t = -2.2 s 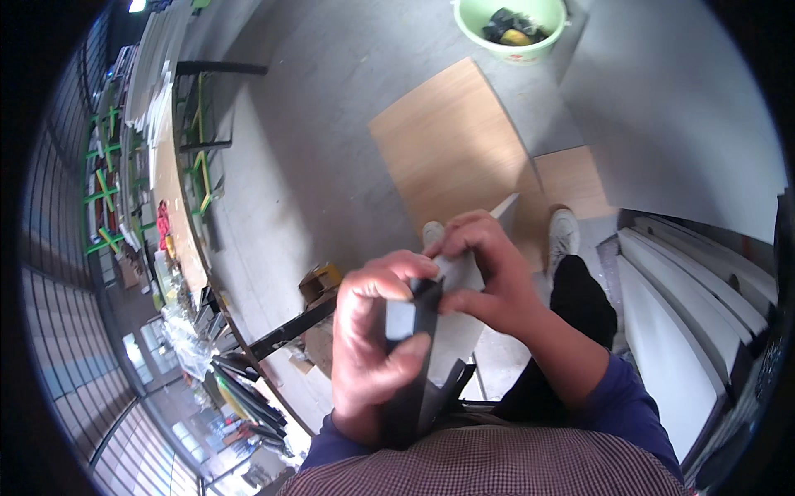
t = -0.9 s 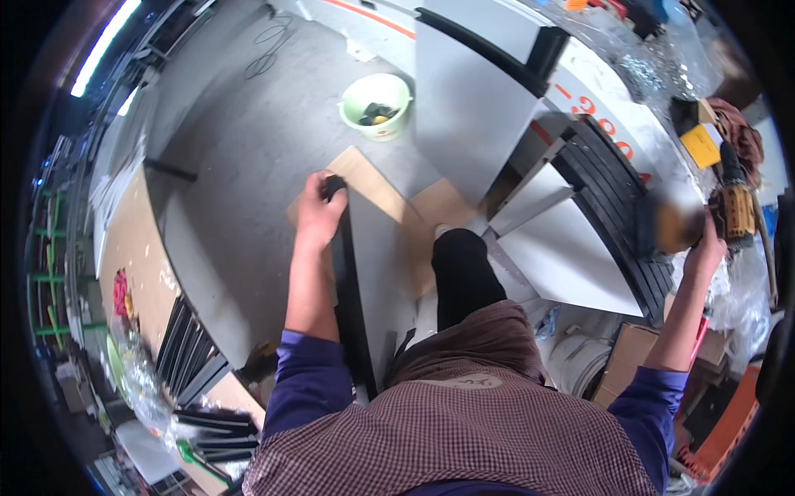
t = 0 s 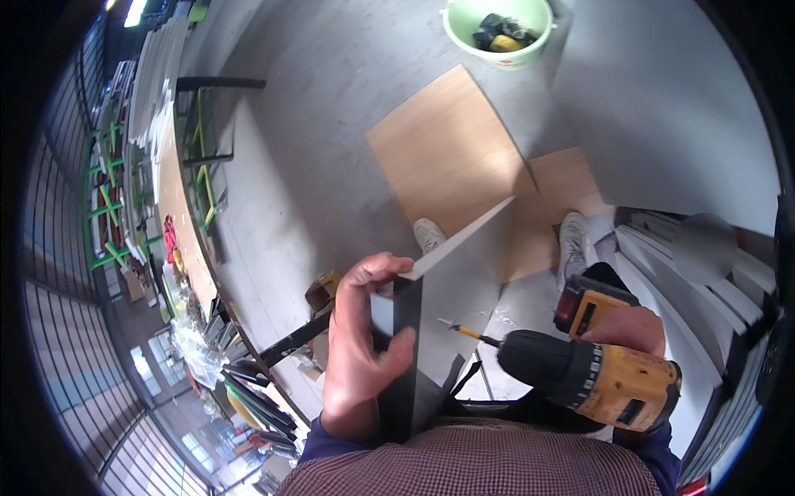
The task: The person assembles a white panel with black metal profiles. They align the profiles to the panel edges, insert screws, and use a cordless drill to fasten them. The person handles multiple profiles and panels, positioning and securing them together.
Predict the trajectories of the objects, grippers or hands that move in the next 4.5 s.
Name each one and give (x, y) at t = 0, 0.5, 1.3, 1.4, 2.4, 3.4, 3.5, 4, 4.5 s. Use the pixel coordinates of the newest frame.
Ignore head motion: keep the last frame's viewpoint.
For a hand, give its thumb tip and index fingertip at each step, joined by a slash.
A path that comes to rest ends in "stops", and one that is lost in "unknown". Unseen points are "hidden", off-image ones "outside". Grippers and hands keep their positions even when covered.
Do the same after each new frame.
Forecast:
white panel with black edge profile: (441, 304) (442, 290) (451, 285) (451, 284) (437, 273) (447, 266) (448, 266) (445, 269) (440, 269)
yellow and black cordless drill: (596, 366) (571, 348) (560, 353) (558, 353) (544, 349) (544, 348) (543, 346) (535, 341) (539, 348)
small silver screw: (445, 322) (440, 333) (417, 342) (417, 342) (412, 349) (399, 345) (398, 348) (400, 356) (405, 350)
left hand: (413, 337)/(387, 257) (402, 343)/(398, 278) (402, 341)/(392, 276) (404, 340)/(394, 276) (397, 337)/(385, 274) (394, 328)/(370, 270) (396, 332)/(370, 271) (395, 345)/(378, 267) (394, 338)/(378, 274)
right hand: (578, 381)/(588, 342) (575, 373)/(563, 340) (546, 372)/(542, 339) (545, 371)/(541, 340) (545, 374)/(550, 345) (550, 365)/(544, 342) (550, 364)/(546, 341) (546, 360)/(535, 336) (551, 362)/(543, 339)

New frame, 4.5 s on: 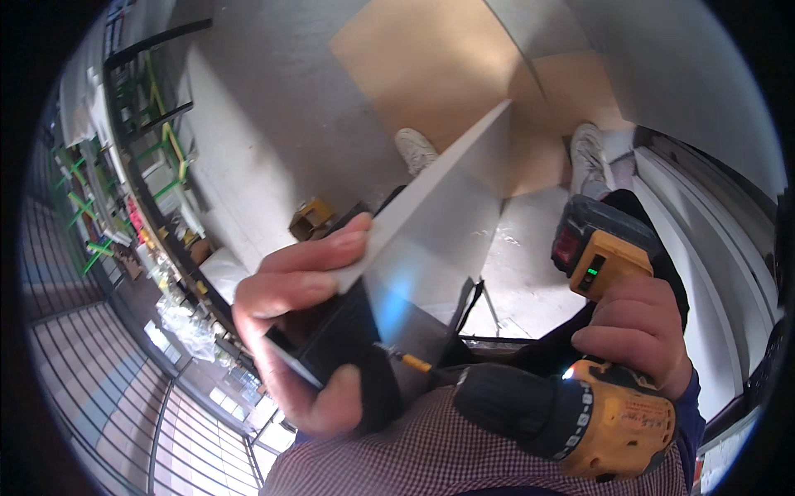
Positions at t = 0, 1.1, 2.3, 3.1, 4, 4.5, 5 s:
white panel with black edge profile: (422, 248) (409, 243) (391, 244) (379, 246) (389, 252) (393, 276) (403, 338)
yellow and black cordless drill: (584, 397) (585, 392) (582, 381) (568, 381) (580, 344) (587, 341) (635, 322)
small silver screw: (384, 348) (397, 346) (399, 341) (389, 339) (374, 330) hidden hidden
left hand: (356, 376)/(309, 280) (362, 372)/(319, 277) (355, 360)/(314, 271) (348, 363)/(304, 272) (346, 353)/(308, 272) (359, 345)/(308, 255) (337, 297)/(310, 235)
right hand: (583, 363)/(579, 337) (582, 365)/(595, 340) (577, 357)/(584, 336) (566, 350)/(578, 329) (594, 301)/(580, 293) (591, 294)/(578, 297) (599, 288)/(614, 242)

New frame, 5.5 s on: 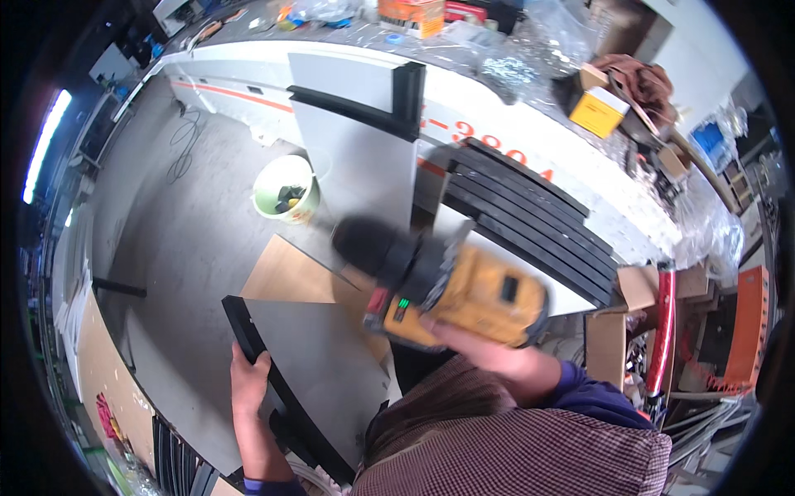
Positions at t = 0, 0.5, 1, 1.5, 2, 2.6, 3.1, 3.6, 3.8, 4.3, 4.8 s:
white panel with black edge profile: (317, 372) (318, 388) (315, 402) (305, 408) (295, 415) (272, 386) (250, 373) (300, 369) (302, 355) (321, 341) (311, 329)
yellow and black cordless drill: (447, 288) (623, 154) (596, 141) (610, 170) stops
left hand: (264, 354)/(252, 337) (310, 407)/(302, 398) (314, 409)/(301, 399) (292, 429)/(304, 409) (353, 464)/(333, 454) (285, 411)/(276, 397) (299, 410)/(264, 403) (381, 461)/(340, 429) (377, 433)/(347, 402) (414, 400)/(365, 378) (398, 405)/(357, 374)
right hand: (423, 326)/(424, 284) (607, 155)/(621, 140) (594, 138)/(597, 127) (364, 452)/(320, 449) (345, 447)/(310, 449) (282, 386)/(246, 369) (289, 398)/(250, 387) (286, 384)/(292, 333) (312, 391)/(304, 346) (340, 363)/(341, 338) (327, 367)/(325, 330)

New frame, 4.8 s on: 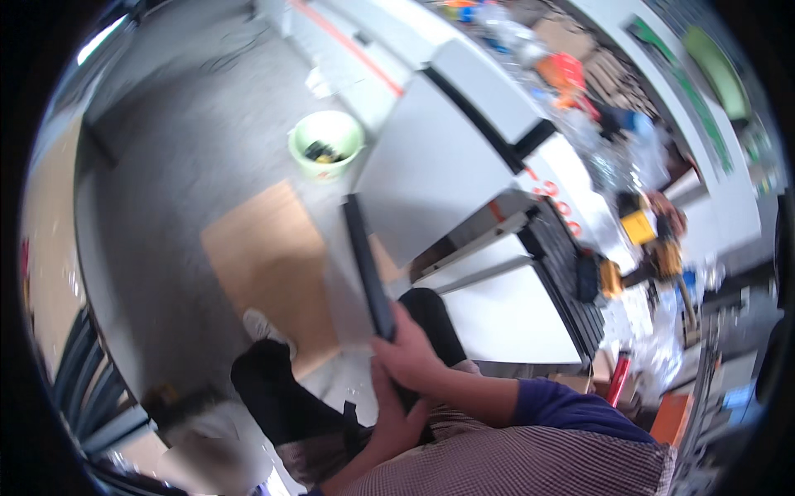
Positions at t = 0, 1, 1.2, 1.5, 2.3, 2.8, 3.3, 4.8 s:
white panel with black edge profile: (363, 291) (355, 308) (343, 280) (345, 325) (346, 326) (354, 330) (375, 328) (354, 334)
left hand: (432, 398)/(383, 357) (375, 405)/(344, 377) (369, 404)/(342, 377) (354, 405)/(329, 382) (361, 408)/(336, 381) (367, 406)/(344, 380) (382, 403)/(364, 374) (360, 407)/(341, 381)
right hand: (375, 339)/(381, 298) (704, 432)/(702, 463) (676, 392)/(657, 401) (596, 158)/(594, 156) (589, 156)/(589, 152) (600, 148)/(600, 149) (639, 147)/(628, 139) (636, 182)/(636, 190)

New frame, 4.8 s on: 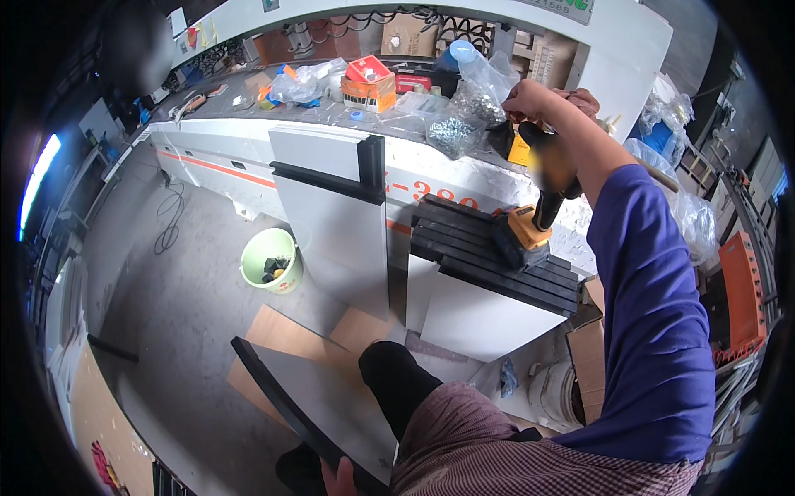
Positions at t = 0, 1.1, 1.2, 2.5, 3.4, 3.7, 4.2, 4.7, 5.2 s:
white panel with black edge profile: (320, 407) (319, 407) (319, 407) (320, 408) (324, 431) (319, 438) (318, 452) (295, 425) (286, 405)
yellow and black cordless drill: (547, 192) (547, 192) (547, 192) (547, 192) (531, 255) (539, 245) (508, 471) (430, 395) (390, 423)
small silver screw: hidden hidden hidden hidden hidden hidden hidden (287, 361) (310, 459)
left hand: (346, 459)/(334, 444) (346, 459)/(332, 443) (346, 458)/(332, 443) (341, 457)/(333, 443) (338, 453)/(332, 439) (342, 464)/(306, 453) outside/(341, 479) (328, 477)/(274, 453) (262, 433)/(273, 447)
right hand: (502, 108)/(509, 115) (507, 107)/(517, 114) (508, 107)/(517, 114) (508, 106)/(515, 112) (543, 184)/(546, 177) (531, 166)/(533, 163) (519, 284)/(512, 265) (426, 413)/(411, 393) (399, 434)/(381, 419)

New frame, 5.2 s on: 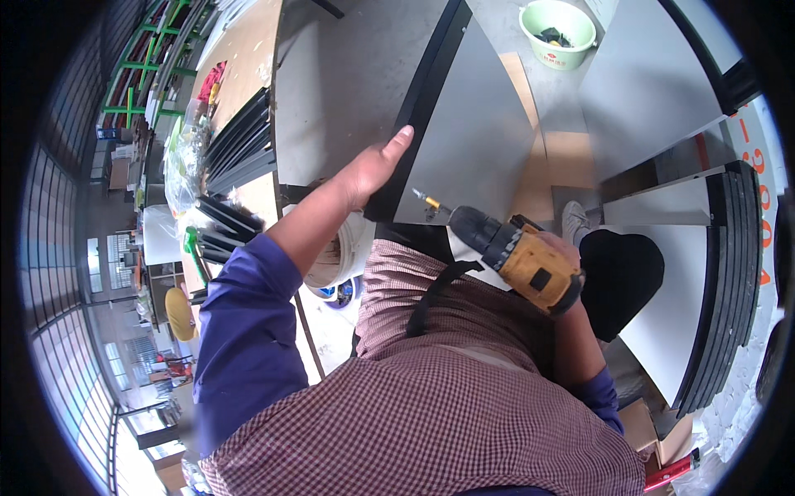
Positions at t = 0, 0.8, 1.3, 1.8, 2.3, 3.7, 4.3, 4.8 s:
white panel with black edge profile: (460, 130) (470, 135) (472, 144) (473, 144) (467, 138) (464, 142) stops
yellow and black cordless drill: (519, 254) (518, 274) (514, 277) stops
small silver screw: (419, 193) (423, 223) (422, 224) (422, 224) (417, 243) (414, 249) stops
left hand: (407, 128)/(399, 150) (433, 163)/(417, 174) (424, 165)/(414, 180) (426, 167)/(417, 181) (431, 175)/(427, 185) (430, 183)/(426, 195) stops
right hand: (513, 272)/(520, 242) (519, 281)/(518, 251) (516, 283)/(515, 253) (514, 280)/(513, 252) (515, 283)/(510, 263) (518, 279)/(512, 261) stops

